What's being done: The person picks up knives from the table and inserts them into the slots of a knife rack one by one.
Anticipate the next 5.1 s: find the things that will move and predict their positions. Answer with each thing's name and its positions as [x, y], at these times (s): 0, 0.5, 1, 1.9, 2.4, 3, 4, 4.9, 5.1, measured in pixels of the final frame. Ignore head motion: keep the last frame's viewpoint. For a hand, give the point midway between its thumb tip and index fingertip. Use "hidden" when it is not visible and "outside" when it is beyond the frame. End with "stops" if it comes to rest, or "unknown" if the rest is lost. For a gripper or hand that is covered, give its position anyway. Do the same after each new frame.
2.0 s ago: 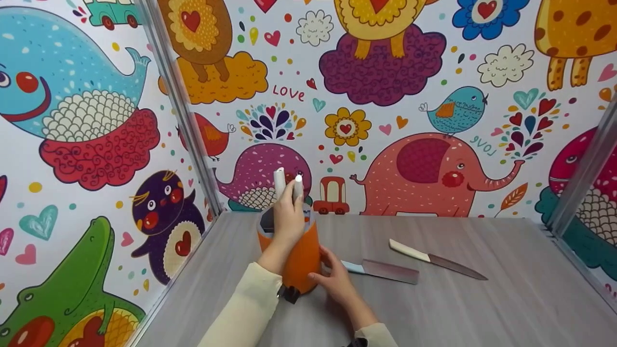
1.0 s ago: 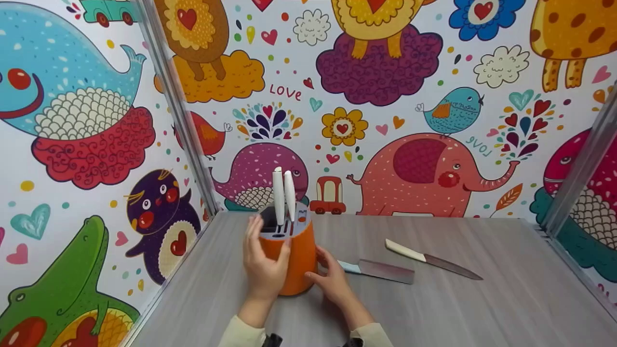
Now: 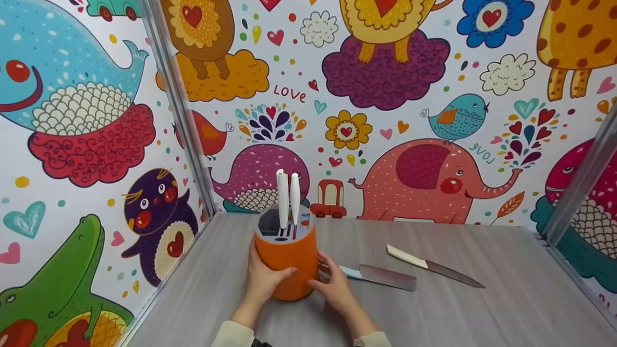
cleaver with light blue handle: [373, 275] [373, 275] [372, 274] [380, 284] [371, 268] [365, 257] [313, 268] [301, 262] [298, 261]
left hand: [276, 251] [275, 251] [275, 251] [275, 251] [276, 251] [275, 250] [306, 250] [305, 250] [301, 248]
right hand: [312, 269] [331, 266] [339, 276] [350, 279] [349, 260] [357, 244] [307, 258] [317, 253] [327, 247]

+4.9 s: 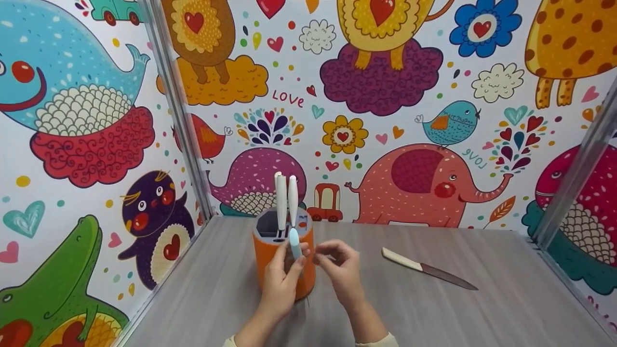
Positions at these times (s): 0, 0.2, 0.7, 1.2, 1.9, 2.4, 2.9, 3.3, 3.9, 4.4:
cleaver with light blue handle: [299, 262] [296, 261] [291, 259] [290, 262] [287, 217] [278, 196] [277, 193] [273, 190] [275, 190] [287, 188]
left hand: [303, 250] [299, 249] [295, 246] [295, 248] [288, 198] [279, 175] [274, 169] [271, 166] [276, 167] [289, 167]
right hand: [314, 254] [324, 249] [310, 262] [306, 265] [305, 268] unknown

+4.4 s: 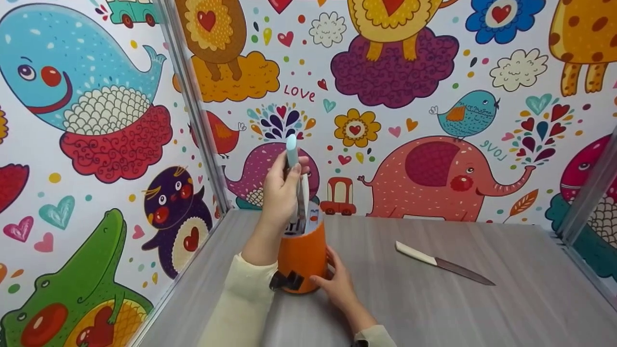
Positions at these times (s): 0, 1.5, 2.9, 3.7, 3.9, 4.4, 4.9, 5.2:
cleaver with light blue handle: [298, 182] [301, 198] stops
left hand: [299, 162] [301, 189] [301, 204] [281, 237] [283, 241] stops
right hand: [316, 263] [317, 262] [317, 262] [318, 263] [318, 265] [349, 254] [409, 249] [412, 258]

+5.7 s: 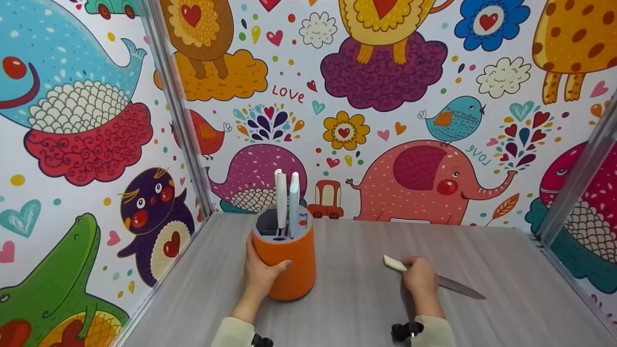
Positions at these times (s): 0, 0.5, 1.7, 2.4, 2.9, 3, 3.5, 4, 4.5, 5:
pointed knife with cream handle: [435, 279] [417, 276] [351, 259] [317, 273] [314, 272] [314, 271] [297, 255] [272, 250] [254, 235] [261, 213]
left hand: [272, 246] [272, 246] [266, 235] [319, 251] [321, 253] [321, 253] [306, 245] [279, 235] [248, 219] [258, 199]
right hand: [404, 271] [391, 262] [346, 246] [310, 264] [309, 263] [309, 262] [319, 256] [309, 264] stops

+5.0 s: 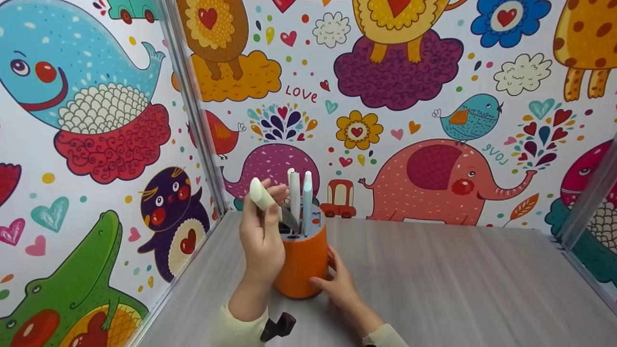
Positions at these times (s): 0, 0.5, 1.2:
left hand: [274, 197] [274, 195] [292, 200]

